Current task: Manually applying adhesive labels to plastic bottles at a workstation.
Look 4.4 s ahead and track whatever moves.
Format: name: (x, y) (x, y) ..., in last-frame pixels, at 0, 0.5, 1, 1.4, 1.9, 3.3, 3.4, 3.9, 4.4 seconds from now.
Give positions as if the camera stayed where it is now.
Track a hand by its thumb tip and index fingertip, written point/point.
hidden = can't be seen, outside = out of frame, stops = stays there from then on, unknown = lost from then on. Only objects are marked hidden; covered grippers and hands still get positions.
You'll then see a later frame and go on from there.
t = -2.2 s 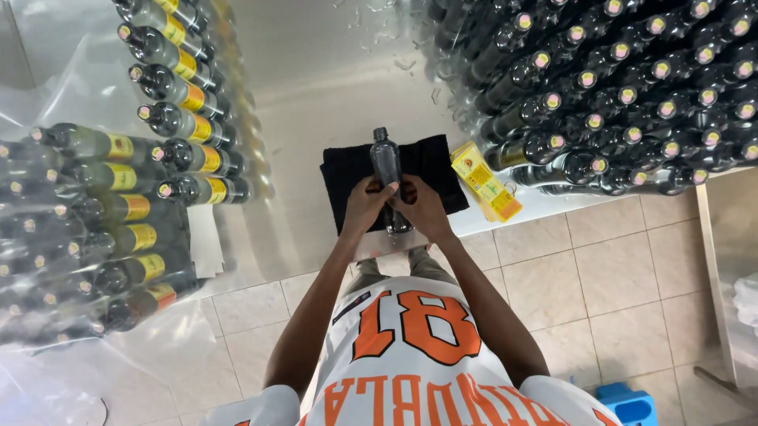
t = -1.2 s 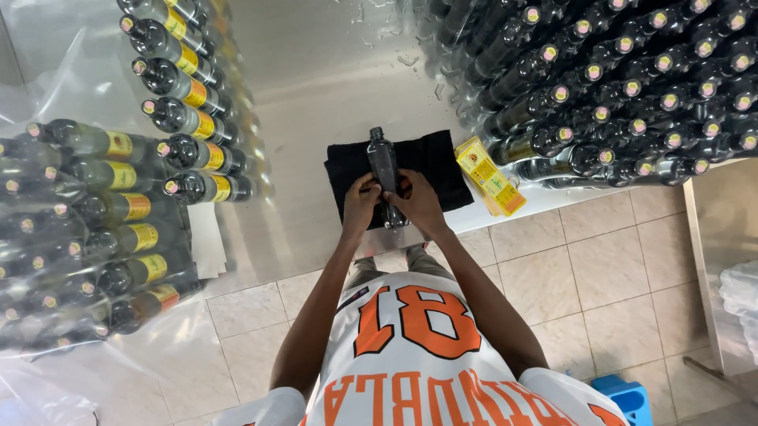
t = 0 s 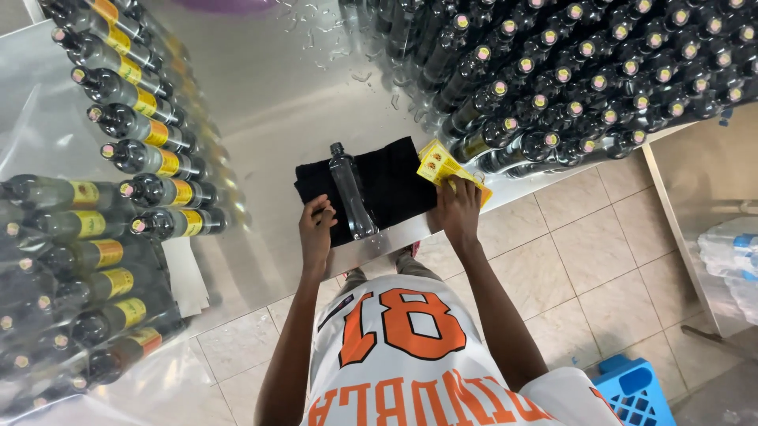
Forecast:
yellow adhesive label: (451, 173) (446, 172) (433, 197) (429, 216) (414, 190) (407, 202) (391, 208) (367, 206) (343, 218)
white label backing strip: hidden (444, 171) (432, 197) (428, 216) (413, 189) (383, 215) (371, 217) (218, 266) (186, 269)
left hand: (331, 210)/(326, 196) (354, 203)/(352, 186) (410, 190)/(410, 174) (423, 195)/(421, 185) (378, 178)/(374, 164) (369, 214)/(378, 208) (354, 212)/(364, 210) (195, 302)/(198, 301) (191, 308)/(193, 308)
right hand: (438, 186)/(443, 181) (460, 181)/(459, 177) (440, 200)/(446, 182) (421, 205)/(427, 187) (448, 196)/(449, 197) (385, 219)/(382, 211) (383, 219)/(380, 211) (393, 201)/(392, 195) (368, 211)/(368, 206)

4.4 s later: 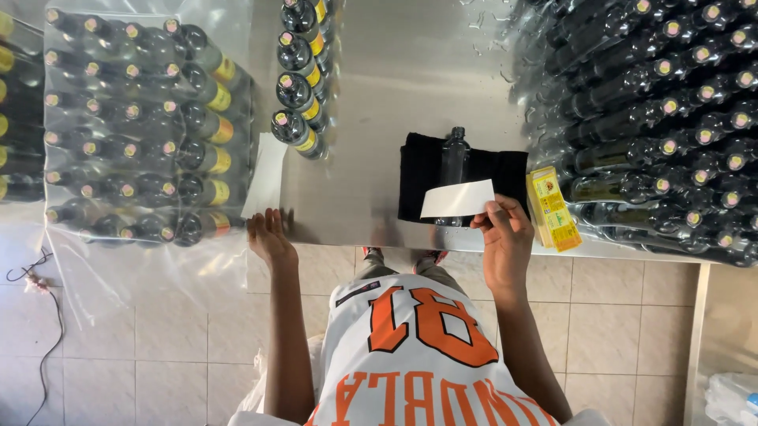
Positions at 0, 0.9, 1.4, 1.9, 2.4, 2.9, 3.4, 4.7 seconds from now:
yellow adhesive label: (458, 199) (459, 202) (464, 200) (458, 188) (458, 177) stops
left hand: (256, 215)/(254, 215) (445, 207)/(439, 195) (455, 198)/(447, 197) (448, 184)/(438, 188) (448, 171)/(436, 177) stops
right hand: (490, 203)/(489, 199) (459, 234)/(462, 214) (485, 201)/(478, 207) (474, 185)/(474, 189) (474, 175)/(473, 178) (474, 177)/(473, 181) (474, 177)/(473, 180) (465, 175)/(468, 183)

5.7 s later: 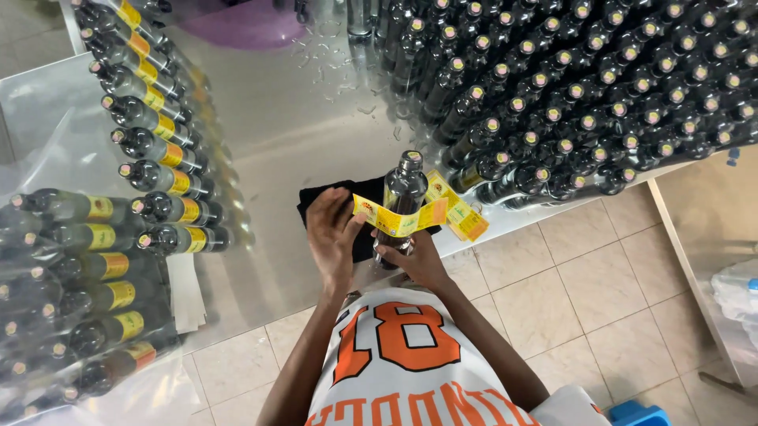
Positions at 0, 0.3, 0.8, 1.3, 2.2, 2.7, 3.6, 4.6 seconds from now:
dark plastic bottle: (400, 208) (413, 205) (392, 233) (368, 257) (370, 212) (381, 217) (392, 220) (386, 230)
yellow adhesive label: (400, 220) (412, 223) (421, 256) (409, 269) (383, 226) (394, 224) (404, 225) (397, 232)
left hand: (365, 214)/(333, 192) (391, 232)/(387, 222) (366, 231)/(379, 222) (329, 243)/(381, 230) (383, 232)/(346, 193) (389, 222)/(356, 188) (402, 218)/(377, 184) (388, 213)/(377, 191)
right hand: (373, 251)/(383, 220) (381, 248)/(396, 230) (383, 251)/(408, 221) (369, 260)/(391, 232) (375, 257)/(395, 222) (382, 252)/(405, 233) (396, 244)/(421, 211) (401, 247)/(416, 218)

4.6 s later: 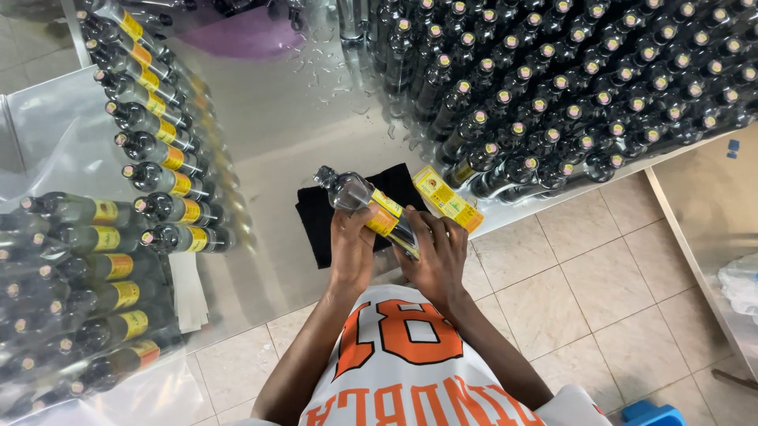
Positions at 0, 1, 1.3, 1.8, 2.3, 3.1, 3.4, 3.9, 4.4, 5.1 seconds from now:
dark plastic bottle: (371, 209) (356, 222) (348, 226) (234, 284) (207, 272) (197, 266) stops
yellow adhesive label: (383, 213) (363, 225) (353, 228) (243, 282) (219, 269) (207, 265) stops
left hand: (379, 201)/(369, 182) (355, 211)/(315, 199) (369, 250)/(343, 215) (269, 276)/(236, 284) (237, 266)/(184, 276) (249, 283)/(229, 292) (332, 226)/(351, 213) (436, 302)/(445, 222) (299, 187)/(341, 154) (413, 260)/(413, 197)
right hand: (395, 238)/(407, 208) (389, 245)/(390, 221) (367, 257)/(379, 222) (346, 268)/(351, 226) (366, 271)/(371, 237) (560, 290)/(561, 292) (396, 284)/(400, 241) (466, 202)/(418, 163) (349, 310)/(319, 229) (439, 186)/(406, 163)

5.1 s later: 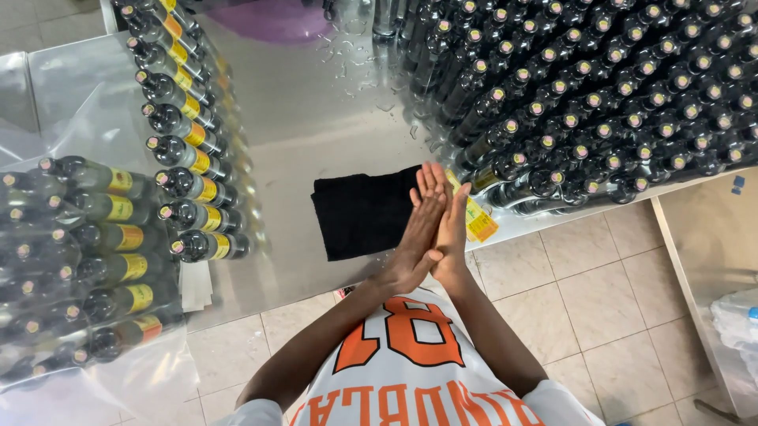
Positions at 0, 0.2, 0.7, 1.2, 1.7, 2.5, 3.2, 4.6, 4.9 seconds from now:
dark plastic bottle: (385, 18) (385, 18) (385, 18) (385, 18) (385, 18) (385, 18) (377, 17) (373, 202) (373, 204)
left hand: (440, 261)/(441, 197) (425, 243)/(418, 185) (331, 191)/(370, 173) (327, 191)/(368, 172) (379, 212)/(401, 192) (428, 164)/(415, 131) (389, 29)/(362, 5) (369, 220)/(363, 208) (364, 219)/(358, 206)
right hand: (470, 189)/(435, 164) (450, 194)/(405, 177) (393, 215)/(362, 215) (343, 286)/(340, 230) (384, 248)/(382, 192) (475, 198)/(434, 185) (450, 225)/(462, 204) (368, 213)/(384, 202) (404, 205)/(417, 193)

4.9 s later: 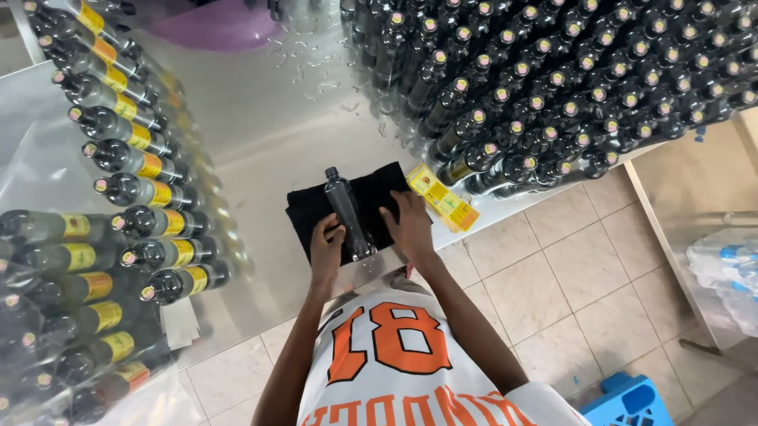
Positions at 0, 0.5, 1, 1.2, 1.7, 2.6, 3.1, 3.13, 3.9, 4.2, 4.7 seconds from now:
dark plastic bottle: (348, 213) (343, 215) (335, 218) (333, 216) (333, 216) (341, 217) stops
yellow adhesive label: (442, 198) (442, 198) (442, 198) (442, 198) (442, 198) (442, 198) (436, 193) (437, 194) (412, 226) (405, 238) (397, 228)
left hand: (343, 228)/(334, 214) (350, 222)/(326, 215) (333, 228)/(328, 217) (327, 230)/(323, 218) (327, 234)/(325, 219) (324, 240)/(320, 225) (326, 237)/(325, 219) (329, 236)/(328, 218) (399, 228)/(398, 214) (399, 235)/(397, 221) (364, 230)/(364, 217)
right hand: (381, 208)/(393, 193) (408, 211)/(413, 196) (333, 242)/(351, 215) (332, 241)/(349, 218) (337, 238)/(351, 213) (424, 203)/(432, 188) (442, 201)/(441, 198) (442, 200)/(441, 198) (405, 236)/(416, 209) (398, 243)/(399, 229) (427, 231)/(423, 225)

